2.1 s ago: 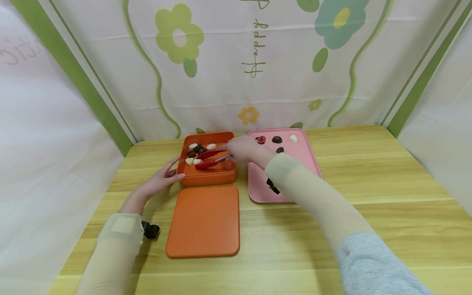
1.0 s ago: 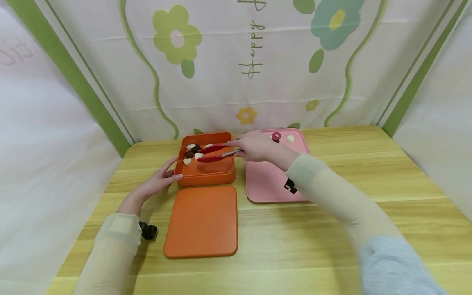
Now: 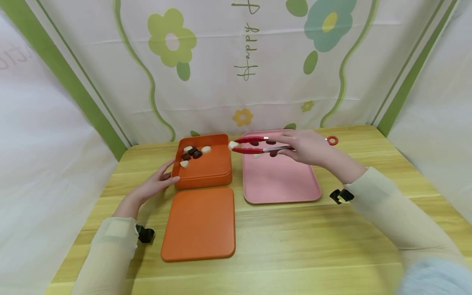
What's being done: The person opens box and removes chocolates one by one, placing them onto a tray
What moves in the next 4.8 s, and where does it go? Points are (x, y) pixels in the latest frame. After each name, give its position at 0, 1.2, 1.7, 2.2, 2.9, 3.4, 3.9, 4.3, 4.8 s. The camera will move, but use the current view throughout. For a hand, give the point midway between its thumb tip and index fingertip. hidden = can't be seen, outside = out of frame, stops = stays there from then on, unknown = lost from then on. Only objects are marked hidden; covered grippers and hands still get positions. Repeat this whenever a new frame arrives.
red and steel tongs: (273, 145) (323, 145) (330, 147) (325, 149) (326, 148) (315, 143) (289, 141) (270, 141) (252, 144)
white heart chocolate: (233, 145) (282, 141) (291, 145) (290, 148) stops
right hand: (275, 148) (324, 149) (330, 150) (326, 152) (327, 152) (315, 146) (288, 144) (270, 143) (250, 146)

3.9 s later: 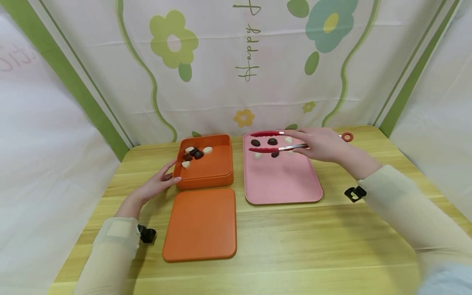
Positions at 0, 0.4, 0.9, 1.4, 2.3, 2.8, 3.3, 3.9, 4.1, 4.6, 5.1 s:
red and steel tongs: (291, 142) (271, 141) (253, 144) (235, 151) (216, 155) (213, 156) (210, 158) (220, 156) (225, 153) (238, 147) (251, 148)
white heart chocolate: (186, 165) (186, 165) (186, 165) (186, 165) (186, 165) (186, 165) (185, 165) (192, 163) (194, 159) (202, 150) (212, 150)
right hand: (290, 144) (271, 144) (251, 146) (233, 152) (214, 156) (211, 157) (208, 159) (217, 157) (222, 155) (237, 149) (252, 150)

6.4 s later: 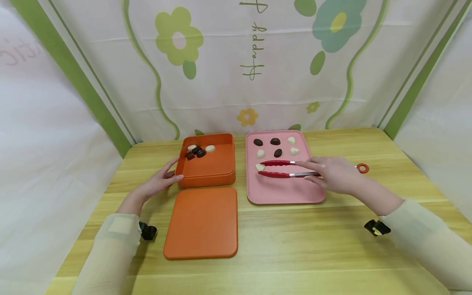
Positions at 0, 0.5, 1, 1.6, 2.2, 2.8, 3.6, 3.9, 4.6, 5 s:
red and steel tongs: (299, 169) (299, 166) (296, 167) (299, 159) (281, 144) (260, 139) (243, 141) (236, 142) (225, 149) (225, 150)
right hand: (302, 173) (300, 169) (297, 170) (299, 162) (281, 147) (259, 142) (242, 142) (234, 144) (225, 150) (224, 152)

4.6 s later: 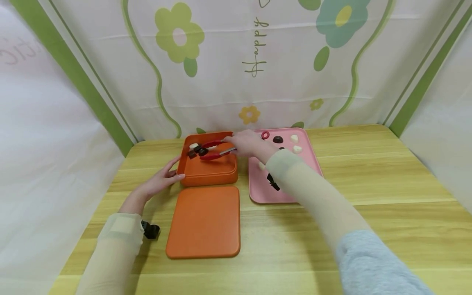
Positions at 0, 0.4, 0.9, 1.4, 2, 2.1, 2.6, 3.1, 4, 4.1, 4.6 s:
red and steel tongs: (227, 147) (227, 149) (224, 149) (224, 151) (236, 143) (238, 142) (255, 140) (280, 145) (316, 162) (318, 162) (321, 163)
dark oval chocolate: (203, 152) (202, 155) (200, 155) (200, 155) (206, 147) (208, 146) (217, 146) (239, 145) (275, 159) (278, 161) (282, 162)
right hand: (227, 149) (226, 150) (224, 152) (224, 151) (235, 144) (237, 143) (254, 142) (282, 148) (318, 165) (320, 166) (323, 168)

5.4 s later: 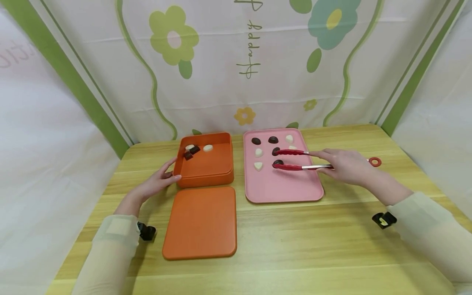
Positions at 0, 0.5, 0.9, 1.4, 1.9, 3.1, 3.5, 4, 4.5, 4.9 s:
red and steel tongs: (313, 161) (300, 153) (280, 148) (259, 141) (246, 138) (231, 141) (228, 142) (228, 144) (228, 145) (234, 141)
right hand: (315, 165) (301, 156) (281, 150) (259, 142) (245, 139) (229, 144) (228, 145) (228, 147) (228, 147) (233, 142)

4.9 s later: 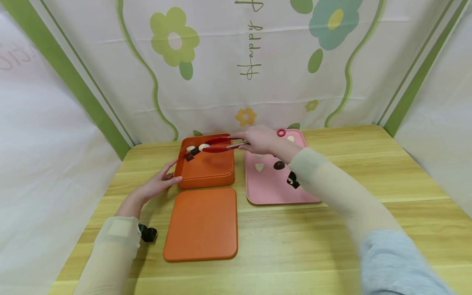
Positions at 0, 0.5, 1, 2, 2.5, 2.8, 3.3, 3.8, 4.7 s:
red and steel tongs: (235, 142) (257, 143) (287, 147) (331, 157) (338, 161) (340, 164) (338, 164) (334, 158) (297, 146)
white oval chocolate: (204, 147) (221, 148) (247, 149) (285, 154) (294, 158) (297, 160) (297, 163) stops
right hand: (234, 143) (257, 145) (290, 151) (333, 163) (340, 166) (342, 167) (340, 169) (336, 162) (298, 148)

